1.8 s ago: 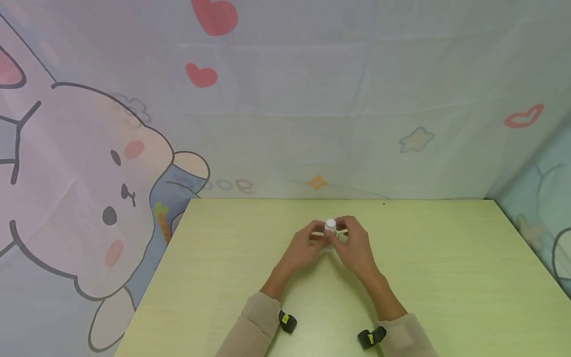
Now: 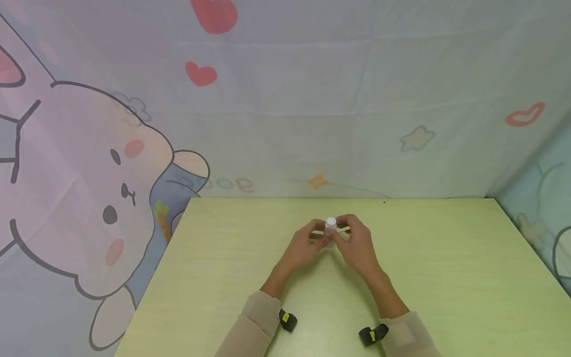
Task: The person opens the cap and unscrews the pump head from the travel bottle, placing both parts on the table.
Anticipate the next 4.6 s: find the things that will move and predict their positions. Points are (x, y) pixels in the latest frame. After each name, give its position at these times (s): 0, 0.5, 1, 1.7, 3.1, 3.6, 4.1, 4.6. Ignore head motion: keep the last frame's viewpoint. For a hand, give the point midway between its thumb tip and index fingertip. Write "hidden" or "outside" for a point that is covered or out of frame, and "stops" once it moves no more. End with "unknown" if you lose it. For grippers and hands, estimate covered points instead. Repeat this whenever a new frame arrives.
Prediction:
white pump head: (331, 224) (331, 224) (330, 224) (331, 224) (333, 220) (338, 217) (340, 216) (347, 213)
right hand: (326, 223) (326, 222) (326, 222) (325, 223) (329, 219) (333, 216) (335, 215) (342, 214)

